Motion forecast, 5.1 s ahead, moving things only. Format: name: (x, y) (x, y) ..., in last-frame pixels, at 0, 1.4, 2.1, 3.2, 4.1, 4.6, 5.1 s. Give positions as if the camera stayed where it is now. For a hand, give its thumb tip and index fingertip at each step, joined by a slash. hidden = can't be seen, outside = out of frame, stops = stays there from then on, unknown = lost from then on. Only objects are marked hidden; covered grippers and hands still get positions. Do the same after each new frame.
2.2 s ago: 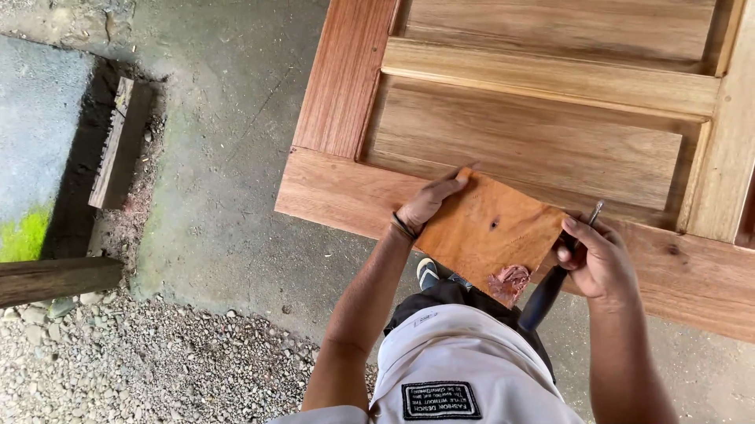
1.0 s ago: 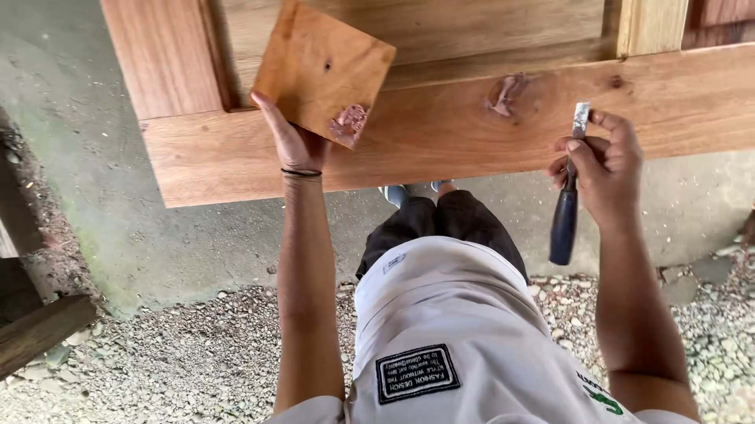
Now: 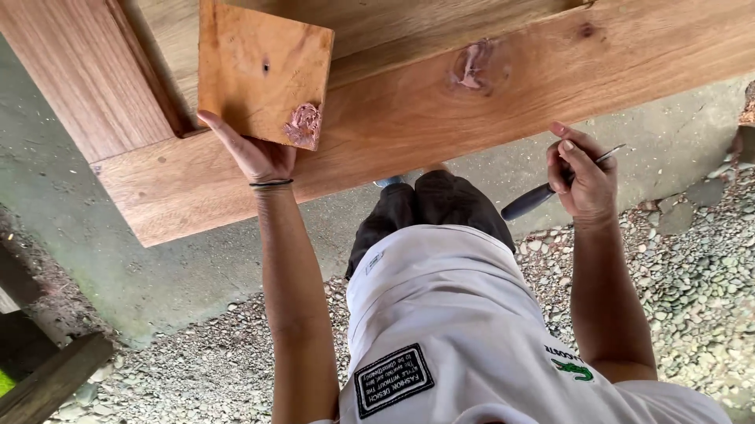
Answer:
square wooden board with pink filler: (263, 73) (417, 156) (286, 108) (282, 89) stops
chisel with dark blue handle: (560, 184) (580, 166) (506, 239) (535, 162) (502, 139) (499, 149) (502, 146)
left hand: (200, 126)/(207, 105) (344, 112)/(369, 91) (210, 131)/(246, 95) (215, 127)/(256, 100) (213, 132)/(251, 92) (211, 130)/(253, 91) (214, 129)/(257, 91)
right hand: (565, 143)/(556, 128) (507, 178)/(497, 156) (488, 199)/(481, 199) (505, 123)/(507, 98) (454, 102)/(454, 88) (451, 116)/(451, 96) (454, 116)/(452, 99)

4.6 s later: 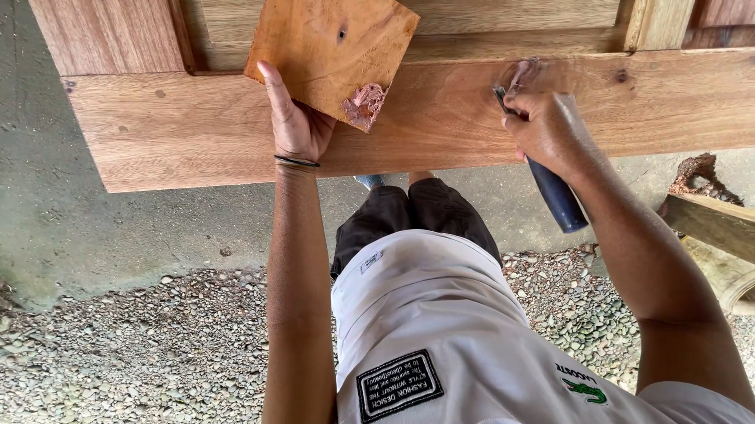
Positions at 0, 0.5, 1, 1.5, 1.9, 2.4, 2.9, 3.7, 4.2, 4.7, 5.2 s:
square wooden board with pink filler: (335, 47) (334, 47) (331, 46) (331, 45) (336, 41) (335, 40) (336, 38) (339, 35) (412, 60) (421, 59) (419, 58)
chisel with dark blue handle: (539, 164) (543, 162) (546, 153) (542, 178) (554, 142) (586, 146) (597, 163) (589, 165) (524, 216) (504, 218) (490, 232)
left hand: (257, 68)/(301, 40) (258, 67)/(305, 40) (255, 68)/(305, 40) (257, 65)/(307, 40) (261, 55)/(305, 44) (264, 60)/(302, 46) (265, 59)/(300, 45) (271, 55)/(298, 44) (343, 48)/(325, 50) (347, 89)/(370, 61) (359, 102)/(388, 115)
right hand: (501, 121)/(503, 101) (503, 121)/(503, 104) (509, 107)/(508, 95) (507, 141)/(511, 113) (514, 140)/(482, 102) (549, 139)/(530, 85) (560, 157)/(541, 105) (550, 158)/(533, 103) (493, 164)/(504, 191) (485, 185)/(482, 162) (468, 181)/(462, 163)

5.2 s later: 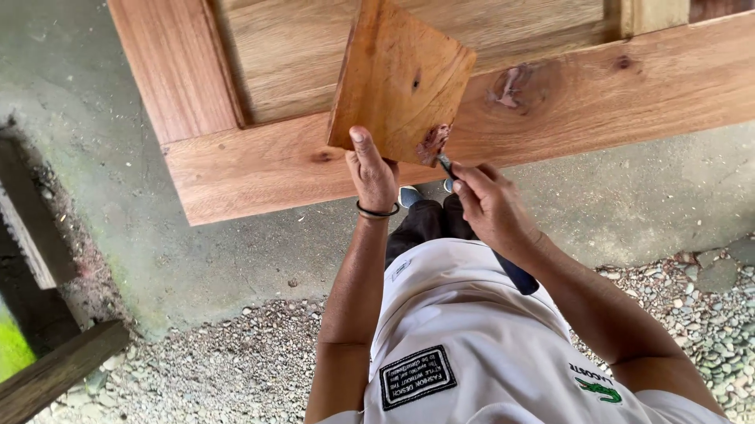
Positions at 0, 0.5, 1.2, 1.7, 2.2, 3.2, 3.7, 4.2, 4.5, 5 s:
square wooden board with pink filler: (401, 85) (408, 83) (361, 84) (357, 86) stops
chisel with dark blue handle: (487, 226) (528, 239) (553, 170) (542, 174) (533, 179) (518, 177) (539, 172) (550, 166) (546, 174) (535, 175)
left hand: (356, 128)/(384, 135) (353, 100)/(366, 87) (320, 99)/(303, 100) (321, 109)/(303, 104) (319, 112)/(300, 105) (313, 113)/(301, 110) (309, 111)/(300, 108) (306, 107)/(299, 105) stops
right hand: (459, 181)/(451, 166) (490, 202)/(478, 192) (534, 131)/(534, 115) (527, 132)/(531, 116) (519, 132)/(521, 125) (514, 131)/(523, 123) (525, 119)/(528, 112) (526, 116)/(529, 108) (518, 127)/(521, 120) (520, 123)/(525, 114)

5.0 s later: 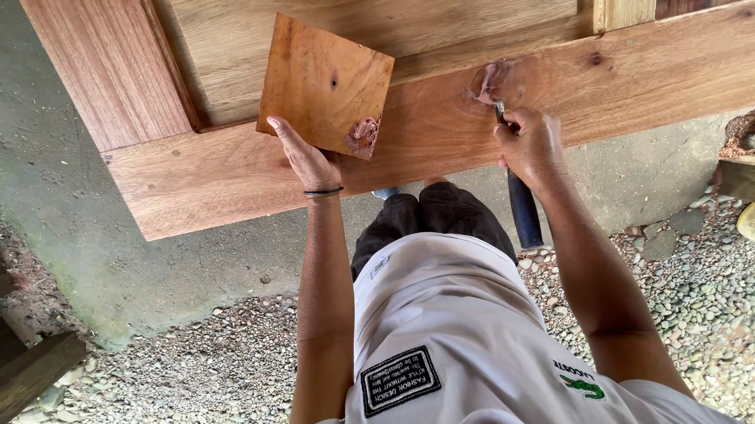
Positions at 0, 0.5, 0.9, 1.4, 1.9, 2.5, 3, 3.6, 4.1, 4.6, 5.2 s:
square wooden board with pink filler: (326, 87) (326, 89) (324, 90) (324, 91) (324, 91) (329, 93) (339, 111) (338, 111) (340, 112) (338, 111) (337, 106)
chisel with dark blue handle: (516, 178) (509, 181) (520, 174) (526, 176) (547, 177) (586, 117) (564, 96) (573, 128) (597, 112) (594, 113) (626, 111)
left hand: (272, 112)/(264, 107) (269, 112)/(267, 106) (275, 109)/(265, 101) (277, 113)/(265, 102) (275, 113)/(262, 101) (282, 124)/(275, 119) (300, 153)/(296, 144) (300, 153)/(279, 151) (300, 154)/(282, 148) (299, 154)/(284, 147) (301, 144)/(280, 150)
right hand: (500, 125)/(504, 115) (495, 137)/(502, 125) (503, 124)/(504, 116) (500, 128)/(504, 119) (509, 138)/(509, 129) (533, 109)/(524, 96) (537, 104)/(526, 91) (537, 152)/(505, 151) (551, 132)/(525, 128) (553, 130)/(525, 127) (579, 127)/(557, 117)

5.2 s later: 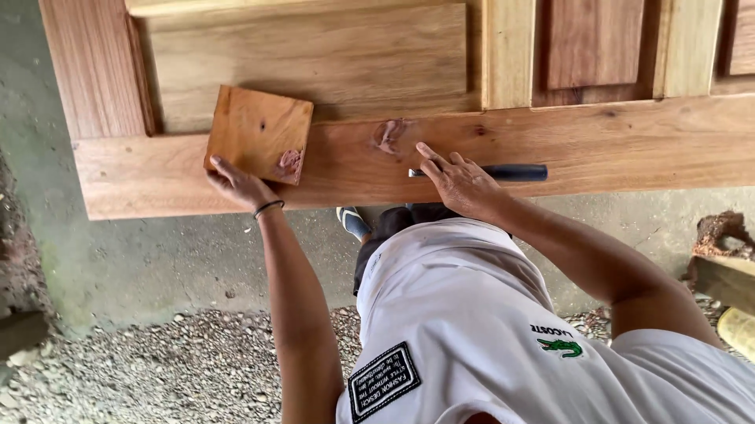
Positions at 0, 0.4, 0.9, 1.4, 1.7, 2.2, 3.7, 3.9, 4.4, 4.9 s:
square wooden board with pink filler: (258, 133) (259, 133) (264, 132) (263, 131) (266, 131) (273, 123) outside outside outside outside
chisel with dark blue handle: (480, 173) (516, 163) (548, 162) (550, 139) (555, 139) (572, 142) (443, 127) (444, 131) (490, 156) (537, 138)
left hand: (215, 156)/(203, 160) (217, 154)/(207, 156) (225, 144)/(213, 146) (221, 148)/(210, 148) (223, 145)/(214, 143) (230, 134)/(215, 134) outside outside outside outside
right hand: (444, 181)/(425, 169) (497, 158)/(491, 138) (508, 144)/(503, 132) (502, 132)/(499, 119) (505, 134)/(497, 117) (556, 130)/(557, 115) (436, 68)/(430, 70) (435, 76)/(428, 75) (483, 120)/(484, 113) (533, 122)/(536, 113)

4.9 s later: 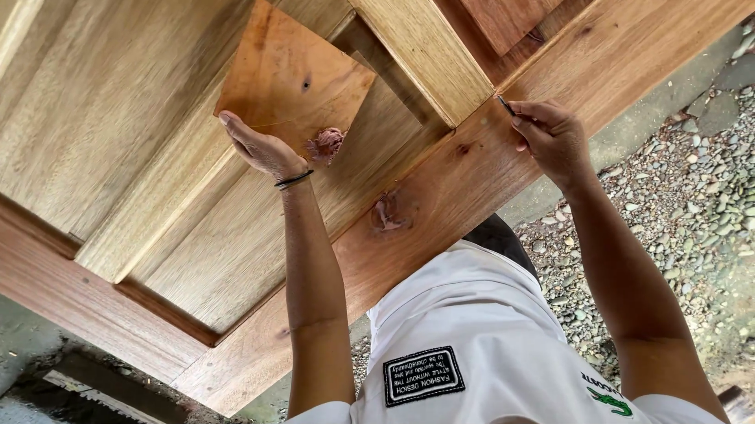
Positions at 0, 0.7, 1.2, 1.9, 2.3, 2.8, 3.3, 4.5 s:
chisel with dark blue handle: (531, 132) (556, 150) (552, 165) (568, 151) (525, 133) (540, 151) (547, 168) (529, 170)
right hand: (514, 118)/(512, 106) (514, 119)/(503, 111) (505, 130)/(501, 122) (512, 116)/(511, 117) (506, 123)/(499, 104) (505, 126)/(498, 111) (501, 128)/(497, 115) (497, 127)/(496, 110)

